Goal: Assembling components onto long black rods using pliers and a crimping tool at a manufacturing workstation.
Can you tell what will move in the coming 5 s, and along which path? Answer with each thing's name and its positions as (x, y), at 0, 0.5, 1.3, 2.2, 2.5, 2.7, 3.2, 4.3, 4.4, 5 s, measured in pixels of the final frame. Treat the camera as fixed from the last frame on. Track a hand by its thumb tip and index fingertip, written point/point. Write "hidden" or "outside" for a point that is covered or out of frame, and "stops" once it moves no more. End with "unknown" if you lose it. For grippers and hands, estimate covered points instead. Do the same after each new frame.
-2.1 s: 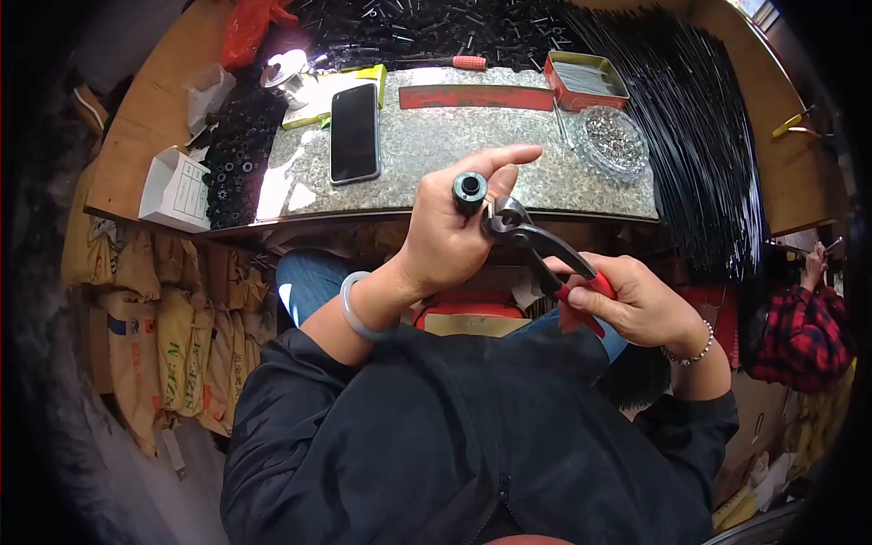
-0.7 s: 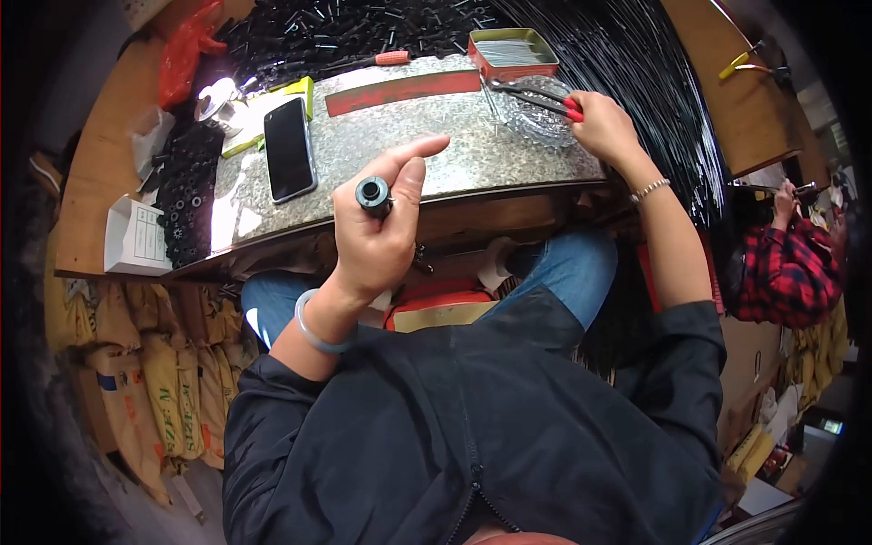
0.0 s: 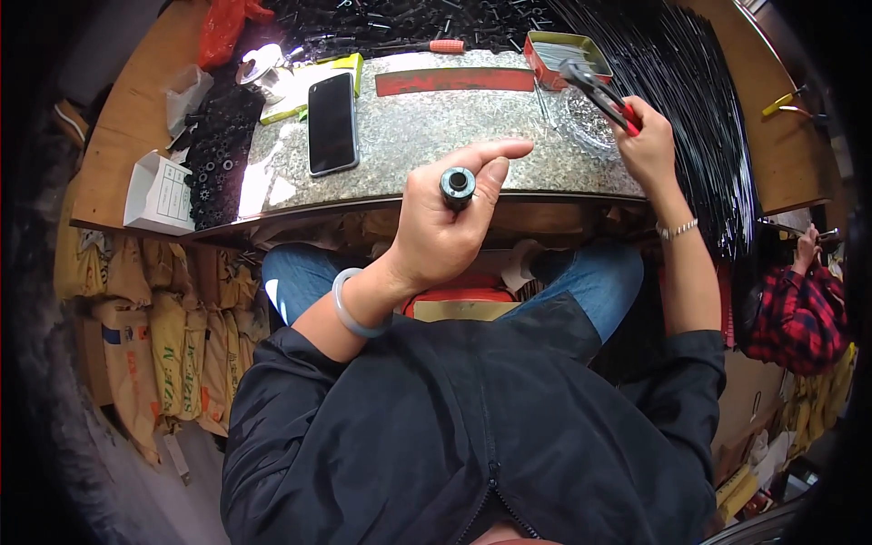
red-handled end-cutting pliers: (602, 97) (583, 265) (509, 346) (555, 188) (540, 223) (550, 224) (546, 228) (545, 165) (538, 158) (549, 163)
black rod assembly with round hub: (458, 189) (452, 219) (458, 214) (414, 177) (440, 176) (445, 178) (453, 175) (495, 184) (503, 190) (174, 308)
left hand: (502, 163)/(522, 145) (504, 198)/(520, 184) (527, 231)/(525, 164) (467, 151)/(489, 130) (492, 155)/(511, 128) (494, 155)/(515, 130) (497, 149)/(518, 134) (513, 215)/(508, 178) (506, 238)/(500, 204) (213, 316)/(193, 305)
right hand: (611, 114)/(619, 115) (522, 191)/(531, 168) (466, 239)/(487, 214) (559, 253)/(523, 208) (568, 276)/(543, 236) (583, 277)/(553, 228) (569, 270)/(574, 279) (562, 186)/(565, 155) (561, 182)/(564, 153) (531, 185)/(533, 166)

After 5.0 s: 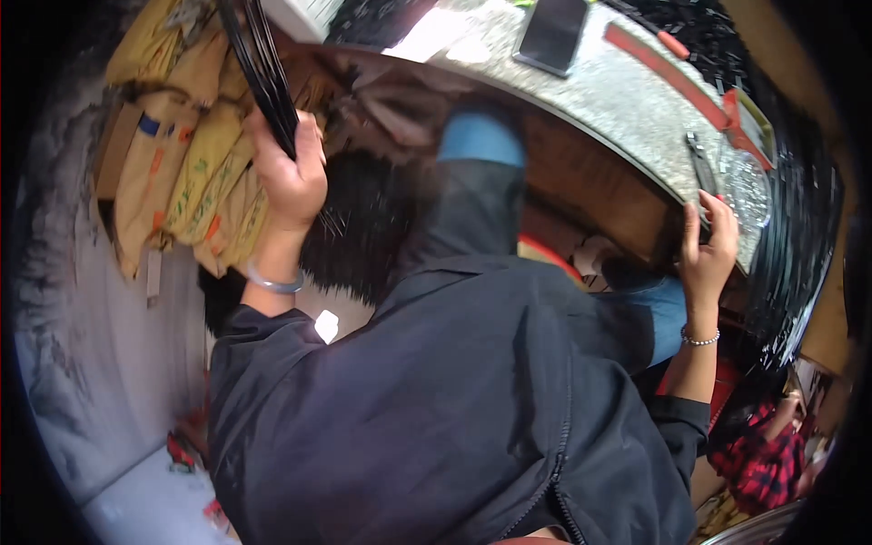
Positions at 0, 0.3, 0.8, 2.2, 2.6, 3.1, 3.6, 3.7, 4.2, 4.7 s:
bunch of long black hinged rods: hidden hidden hidden hidden (813, 140) (755, 115) (760, 126) (760, 130) (757, 124) (781, 103)
left hand: (318, 127)/(297, 105) (379, 293)/(362, 274) (393, 207)/(386, 192) (698, 254)/(730, 220) unknown
right hand: (695, 207)/(704, 195) (683, 216)/(690, 204) (725, 246)/(736, 242) (772, 419)/(765, 409) (748, 382)/(743, 373) (805, 280)/(809, 286) (817, 296)/(817, 292) (820, 294)/(818, 292) (844, 289)/(841, 295) unknown

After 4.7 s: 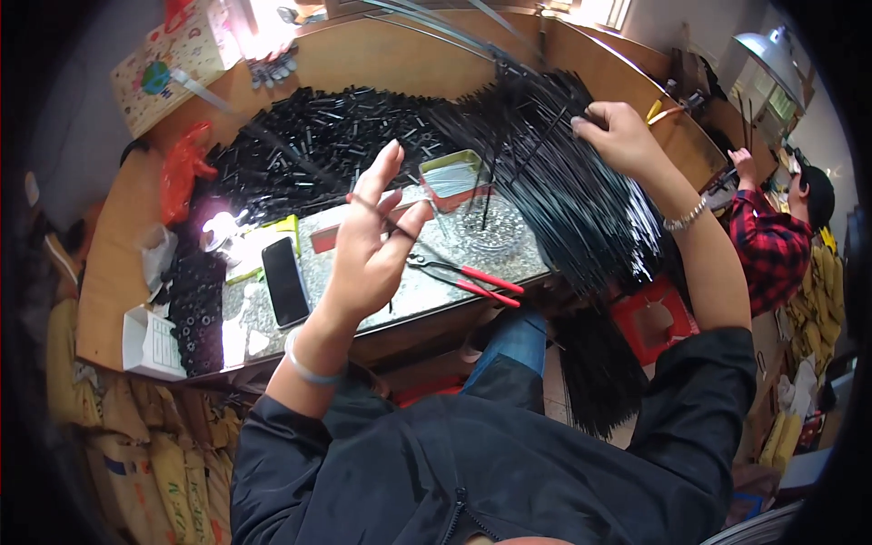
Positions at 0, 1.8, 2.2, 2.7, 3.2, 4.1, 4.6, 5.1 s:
bunch of long black hinged rods: (375, 211) (348, 268) (346, 259) (366, 250) (376, 250) (374, 272) (394, 296) (392, 301)
left hand: (424, 209)/(394, 148) (339, 217)/(364, 196) (345, 215)/(369, 196) (376, 212)/(380, 176) (386, 229)/(398, 211) (358, 281)/(372, 219) (410, 342)/(440, 314) (403, 325)/(437, 311)
right hand: (573, 123)/(585, 133) (572, 202)/(578, 189) (593, 192)/(601, 192) (594, 184)/(592, 188) (485, 357)/(458, 293) (435, 342)/(433, 341) (452, 378)/(451, 365) (460, 177)/(462, 169)

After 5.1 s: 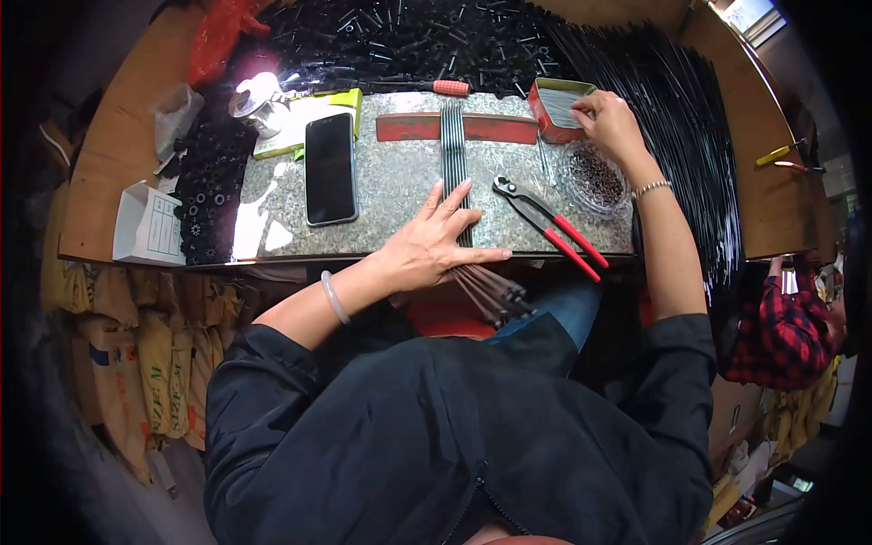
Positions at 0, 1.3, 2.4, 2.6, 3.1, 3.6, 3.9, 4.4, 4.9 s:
right hand: (576, 110)/(579, 102) (489, 113)/(492, 112) (485, 113)/(482, 108) (484, 107)/(475, 102) (489, 115)/(468, 108) (486, 112)/(469, 107) (478, 112)/(466, 107) stops

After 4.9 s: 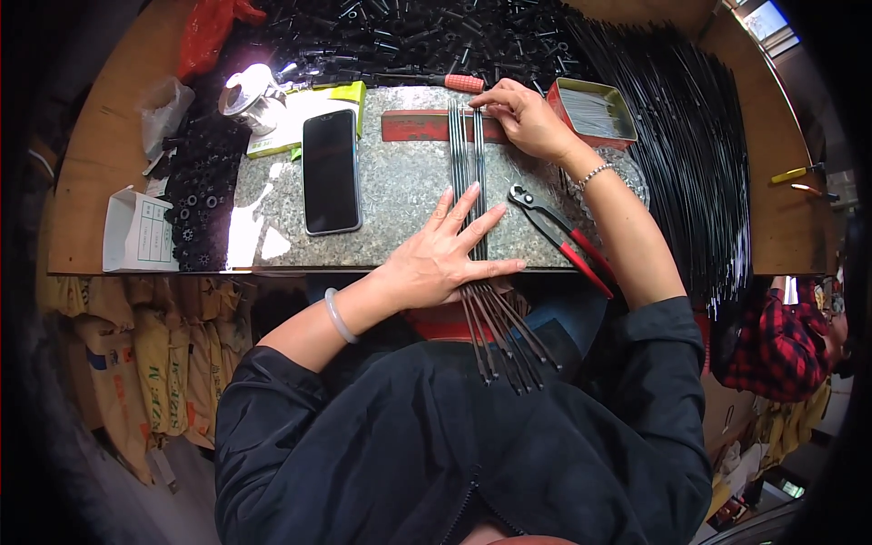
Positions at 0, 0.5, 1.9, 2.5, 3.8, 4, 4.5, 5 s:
right hand: (494, 109)/(475, 103) (492, 106)/(478, 105) (583, 114)/(587, 109) (494, 101)/(498, 100) (480, 103)/(482, 104) (480, 103)/(480, 102) (478, 102)/(475, 101) (556, 80)/(561, 73)

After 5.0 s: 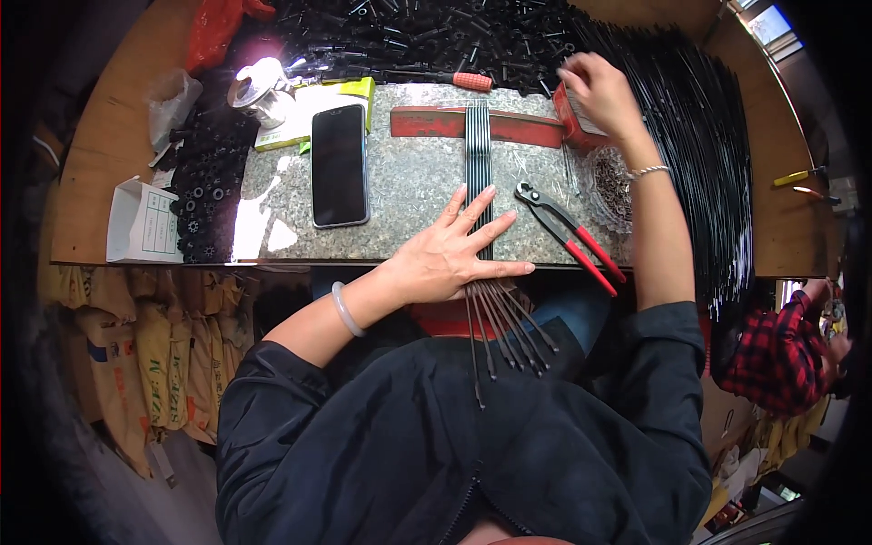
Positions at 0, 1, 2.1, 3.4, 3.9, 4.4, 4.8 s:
bunch of long black hinged rods: (481, 238) (507, 288) (509, 290) (511, 304) (512, 309) (480, 242) (625, 351)
short thin metal wire: hidden (594, 321) (588, 321) (546, 339) (537, 344) (543, 292) hidden
left hand: (471, 270)/(532, 266) (543, 323)/(572, 298) (551, 327)/(563, 301) (536, 340)/(550, 303) (548, 337)/(550, 306) (453, 254)/(501, 182) (534, 321)/(537, 256)
right hand: (562, 81)/(567, 74) (626, 326)/(632, 326) (624, 323)/(628, 322) (579, 341)/(585, 335) (561, 351)/(574, 328) (474, 328)/(494, 267) (699, 383)/(668, 381)

